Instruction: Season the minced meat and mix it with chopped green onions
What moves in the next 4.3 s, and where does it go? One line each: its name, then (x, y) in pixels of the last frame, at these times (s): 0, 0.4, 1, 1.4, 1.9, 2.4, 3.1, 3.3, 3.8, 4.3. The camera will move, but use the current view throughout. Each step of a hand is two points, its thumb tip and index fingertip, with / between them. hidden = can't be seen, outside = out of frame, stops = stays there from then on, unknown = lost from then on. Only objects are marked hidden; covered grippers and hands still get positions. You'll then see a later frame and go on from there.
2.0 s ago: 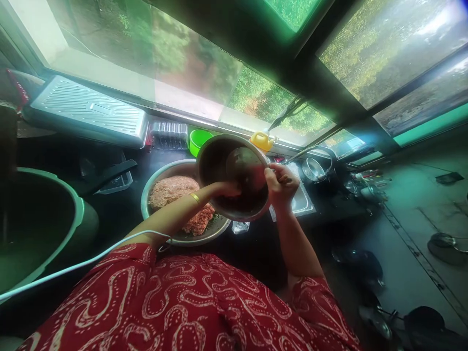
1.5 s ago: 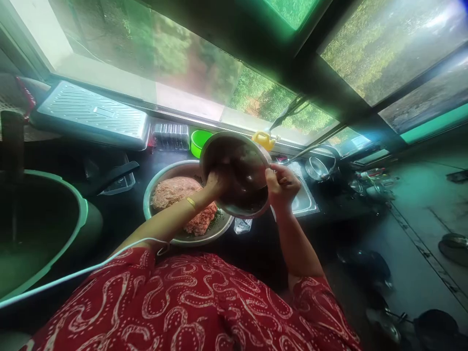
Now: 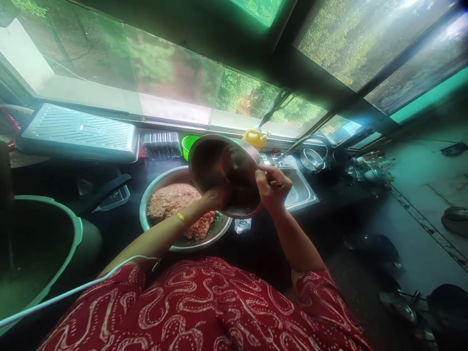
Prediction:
shiny steel bowl: (227, 176) (225, 176) (229, 176) (232, 172) (246, 173) (234, 181) (247, 182) (240, 183) (247, 184) (264, 176)
left hand: (234, 193)/(239, 192) (228, 187)/(229, 183) (227, 204)/(228, 206) (228, 212)/(236, 203) (212, 207)/(220, 200) (214, 203)/(227, 194) (198, 202)/(199, 191) (215, 206)/(227, 193) (199, 184)/(198, 176) (226, 201)/(228, 200)
right hand: (258, 171)/(257, 170) (256, 171)/(255, 170) (261, 172)/(259, 170) (268, 169)/(265, 167) (278, 169)/(275, 168) (258, 176)/(256, 173) (272, 174)/(269, 172) (263, 174)/(261, 173) (276, 171)/(273, 173) (297, 170)/(294, 171)

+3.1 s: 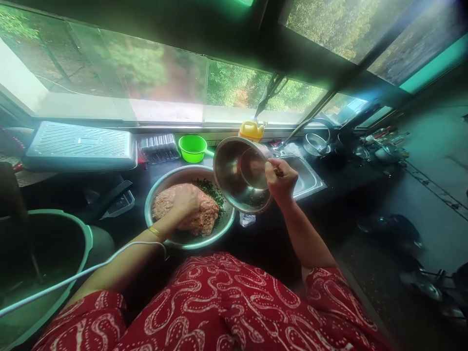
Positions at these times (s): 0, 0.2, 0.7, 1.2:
shiny steel bowl: (244, 175) (235, 177) (243, 177) (260, 167)
left hand: (200, 200)/(200, 190) (216, 202)/(228, 188) (199, 183)/(197, 174) (228, 196)/(230, 195)
right hand: (268, 164)/(265, 162) (258, 165)/(256, 164) (272, 160)/(269, 163) (294, 156)/(291, 158)

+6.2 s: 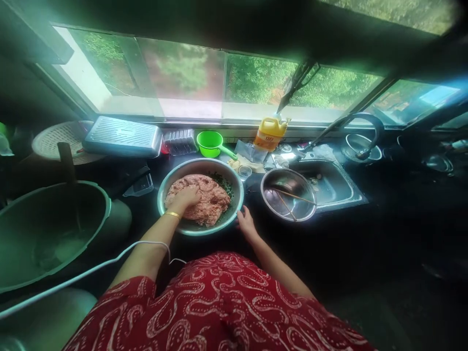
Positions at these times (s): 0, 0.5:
large metal mixing basin: (206, 205) (213, 214)
minced meat: (199, 199) (214, 218)
left hand: (200, 194)/(198, 189) (219, 212)/(216, 214)

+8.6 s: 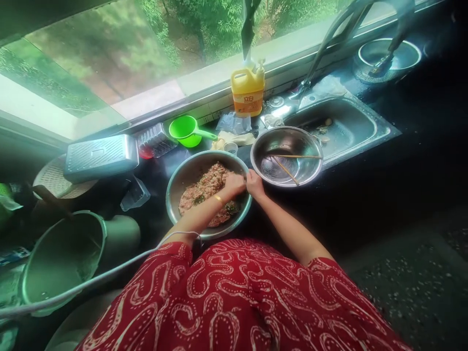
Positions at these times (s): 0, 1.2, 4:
left hand: (242, 183)/(239, 186) (217, 184)/(218, 172) (230, 171)/(230, 174)

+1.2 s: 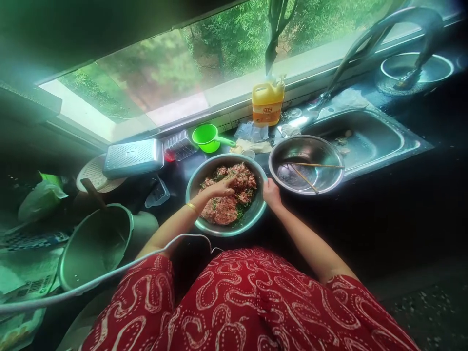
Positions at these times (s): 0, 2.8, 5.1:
chopped green onions: (238, 210) (235, 216) (224, 212)
left hand: (234, 188)/(235, 177) (246, 176)/(246, 179) (224, 170)/(229, 170)

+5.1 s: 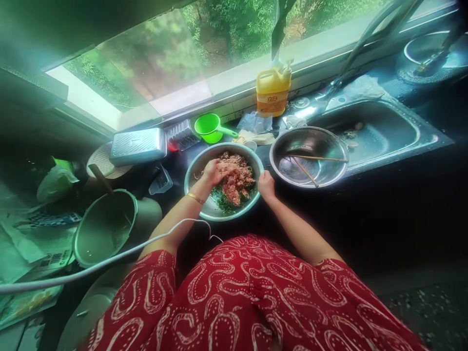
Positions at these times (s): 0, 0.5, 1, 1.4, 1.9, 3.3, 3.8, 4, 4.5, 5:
chopped green onions: (222, 201) (230, 194) (237, 188) (238, 191) (239, 199) (247, 197) stops

